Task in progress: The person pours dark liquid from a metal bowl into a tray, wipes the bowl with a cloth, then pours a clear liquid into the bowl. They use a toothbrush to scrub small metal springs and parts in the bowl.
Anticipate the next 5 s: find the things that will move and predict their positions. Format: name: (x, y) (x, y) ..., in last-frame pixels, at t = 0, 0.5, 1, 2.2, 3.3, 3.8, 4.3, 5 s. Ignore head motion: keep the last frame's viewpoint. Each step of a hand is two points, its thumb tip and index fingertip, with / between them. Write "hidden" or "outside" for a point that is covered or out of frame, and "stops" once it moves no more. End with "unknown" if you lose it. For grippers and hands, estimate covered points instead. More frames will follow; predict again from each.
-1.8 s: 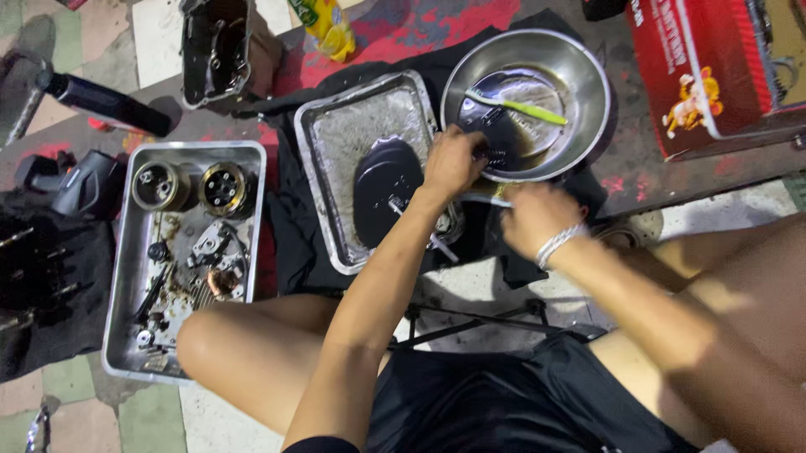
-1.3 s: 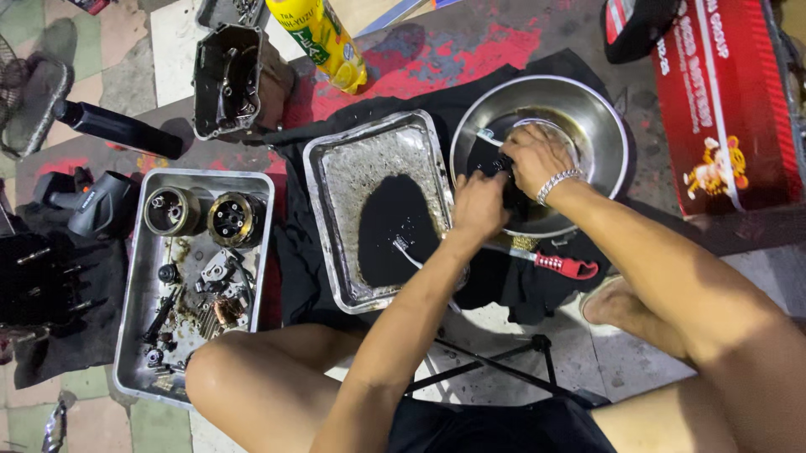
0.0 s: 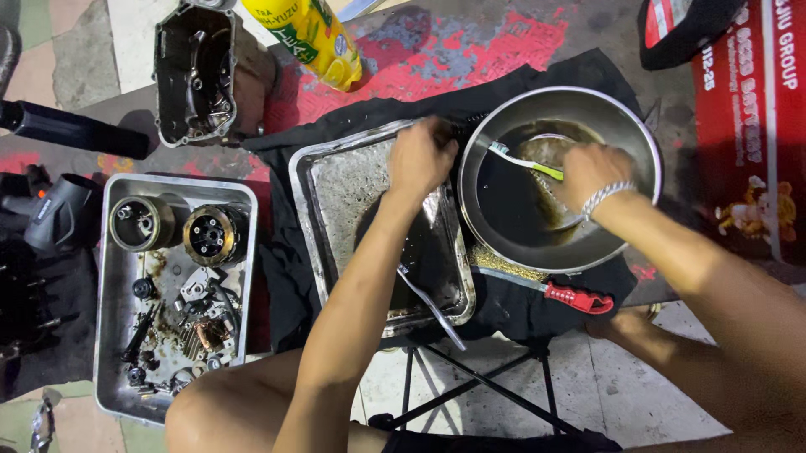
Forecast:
round metal bowl: (560, 179) (545, 186) (481, 201) (434, 227) (425, 196) (397, 215) (390, 224) (390, 226)
green and white toothbrush: (539, 167) (624, 152) (602, 240) (574, 267) stops
left hand: (452, 147)/(449, 133) (450, 180)/(449, 166) (390, 214)/(381, 204) (352, 257)/(351, 242) (348, 231)/(328, 200) (340, 230)/(321, 199) (333, 242)/(323, 216) (335, 243)/(323, 216)
right hand: (559, 183)/(558, 163) (622, 167)/(631, 149) (601, 159)/(603, 161) (512, 236)/(515, 257) (521, 223)/(520, 198) (511, 219)/(504, 169) (509, 231)/(497, 176) (507, 232)/(492, 180)

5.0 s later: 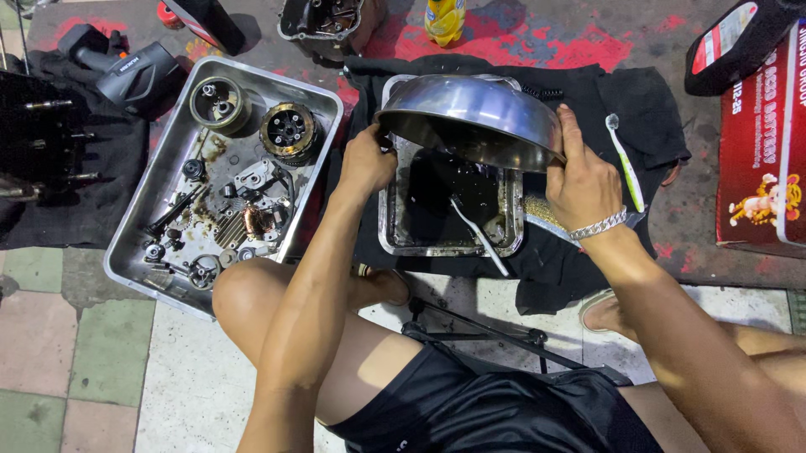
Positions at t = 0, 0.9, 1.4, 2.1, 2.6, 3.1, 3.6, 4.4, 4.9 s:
round metal bowl: (471, 121) (469, 122) (481, 119) (542, 142) (512, 169) (476, 181) (490, 189) (544, 163) (519, 172)
black wiping cloth: hidden hidden (352, 197) (311, 195) (479, 161) (463, 148) (511, 175) (510, 232) (489, 193)
left hand: (390, 152)/(385, 128) (387, 154)/(383, 131) (353, 155)/(351, 135) (282, 151)/(278, 153) (473, 139)/(478, 125) (533, 172)/(512, 131) (513, 200)/(533, 152) (528, 240)/(497, 252) (497, 171)/(491, 162)
right hand: (558, 163)/(567, 105) (556, 168)/(565, 108) (560, 165)/(574, 118) (561, 207)/(547, 214) (544, 228)/(531, 217) (522, 241)/(523, 231) (537, 248)/(536, 222) (561, 232)/(597, 183) (571, 216)/(574, 189)

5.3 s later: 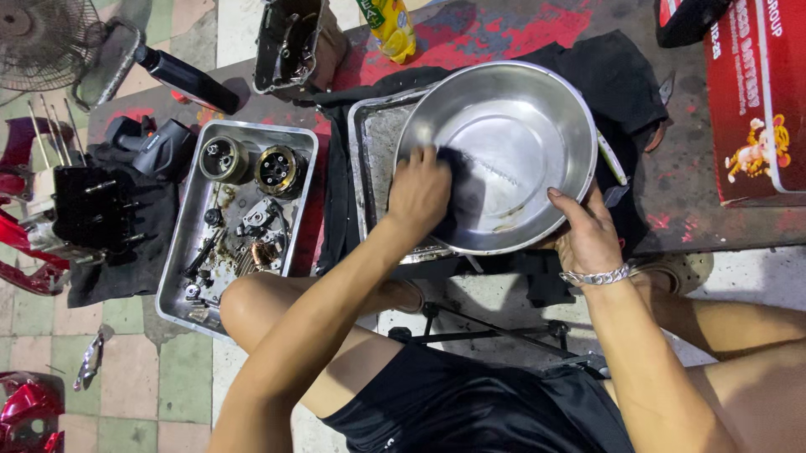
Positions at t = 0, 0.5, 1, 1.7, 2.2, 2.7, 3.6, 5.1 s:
round metal bowl: (496, 157) (473, 161) (457, 195) (482, 185) (472, 188) (484, 173) (467, 191) (697, 180)
black wiping cloth: (451, 191) (529, 202) (487, 174) (497, 222) (513, 233) (441, 224) (529, 206) hidden
left hand: (444, 182)/(436, 179) (523, 209)/(535, 176) (506, 173)/(509, 154) (484, 241)/(499, 225) (510, 243)/(518, 234) (438, 220)/(436, 217) (527, 186)/(535, 173) (564, 143)/(547, 145)
right hand: (552, 194)/(563, 158) (539, 192)/(547, 165) (524, 197)/(540, 163) (564, 179)/(566, 157) (546, 181)/(554, 158) (555, 177)/(565, 149) (545, 186)/(551, 164) outside

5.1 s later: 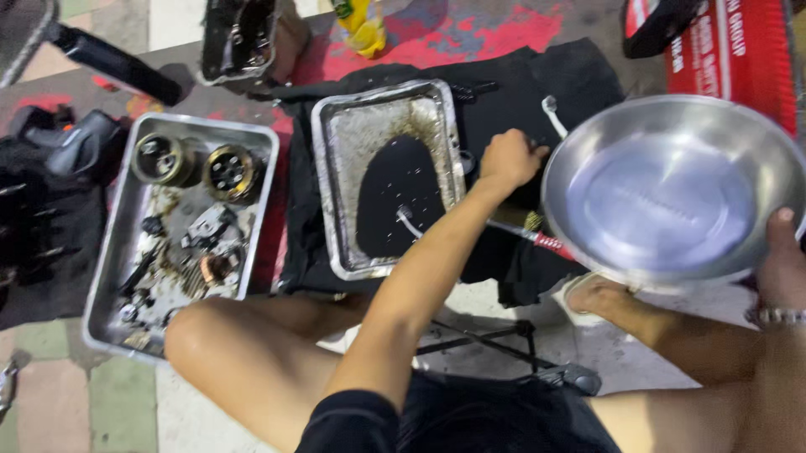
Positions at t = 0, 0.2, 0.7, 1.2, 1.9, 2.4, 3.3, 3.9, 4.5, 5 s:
round metal bowl: (674, 191) (666, 235) (616, 170) (554, 144) stops
green and white toothbrush: (558, 123) (558, 142) (477, 100) (419, 238) (499, 203) (498, 201) (534, 150) (493, 181) (503, 180) (492, 175)
black plastic bottle with red label: (657, 25) (657, 25) (657, 25) (657, 25) (657, 25) (657, 25) (661, 21) (680, 172) (648, 201) (647, 200)
left hand: (547, 150)/(529, 150) (569, 152)/(544, 149) (489, 91)/(465, 98) (420, 218)/(406, 223) (502, 186)/(478, 181) (500, 183)/(477, 173) (555, 176)/(551, 153) (503, 201)/(497, 194) (493, 214)/(495, 208) (487, 213)/(491, 202)
right hand: (781, 216)/(765, 228) (770, 250)/(772, 245) (690, 184)/(682, 180) (634, 179)/(650, 170) (619, 183)/(661, 162) (626, 175)/(667, 152) (644, 48)/(694, 14) (661, 207)/(706, 151) (639, 230)/(676, 177) (646, 236)/(676, 178)

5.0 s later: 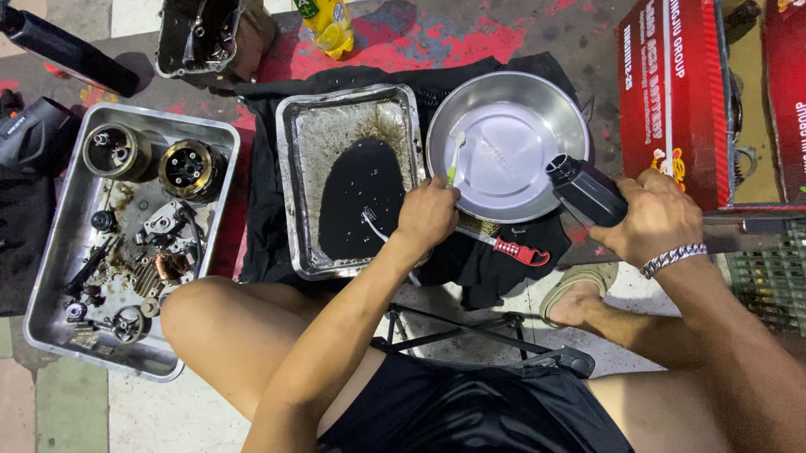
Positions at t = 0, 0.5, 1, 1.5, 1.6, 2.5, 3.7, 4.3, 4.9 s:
green and white toothbrush: (452, 172) (457, 171) (458, 170) (457, 171) (457, 170) (457, 169) (503, 145) (514, 151) (508, 149)
black plastic bottle with red label: (592, 200) (590, 198) (590, 197) (590, 197) (590, 197) (631, 51) (601, 58) stops
left hand: (448, 210)/(452, 201) (452, 210)/(458, 199) (455, 211)/(458, 198) (454, 210)/(458, 198) (454, 211)/(457, 198) (455, 214)/(455, 198) (323, 234)/(322, 227) (385, 218)/(382, 211) (385, 209)/(382, 200)
right hand: (592, 235)/(619, 181) (590, 236)/(616, 185) (589, 236)/(615, 188) (592, 237)/(615, 189) (592, 236)/(614, 187) (620, 75)/(672, 49) (444, 284)/(448, 262) (558, 170)/(561, 158) (528, 189)/(538, 174)

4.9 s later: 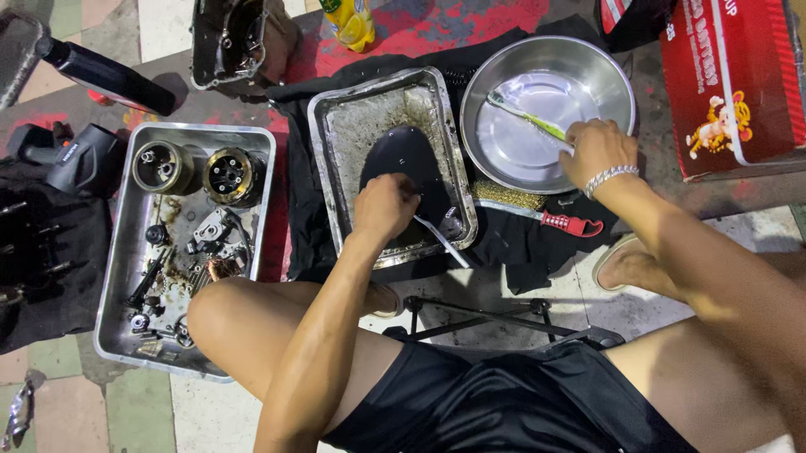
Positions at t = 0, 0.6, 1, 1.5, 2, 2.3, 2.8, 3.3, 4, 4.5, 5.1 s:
green and white toothbrush: (534, 121) (526, 126) (526, 126) (543, 134) (535, 145) (529, 141) (529, 142) (527, 144) (523, 142) (521, 143) (518, 137)
bunch of small metal springs: (458, 78) (451, 78) (449, 81) (467, 129) (473, 149) (468, 166) (478, 173) (471, 180) (471, 175) stops
left hand: (415, 197)/(410, 189) (447, 98)/(463, 78) (450, 101)/(454, 79) (458, 116)/(447, 102) (442, 153)/(432, 147) (463, 137)/(460, 130) (458, 160)/(460, 142) (461, 171)/(469, 140) (447, 166)/(455, 139) (458, 165)/(458, 140) (465, 175)/(467, 141)
right hand: (559, 160)/(569, 143) (541, 180)/(549, 161) (550, 164)/(554, 132) (571, 168)/(581, 160) (561, 177)/(565, 168) (556, 173)/(557, 165) (556, 181)/(554, 174) (556, 178)/(552, 173) (553, 180)/(548, 174) (552, 181)/(547, 176) (541, 176)/(541, 166)

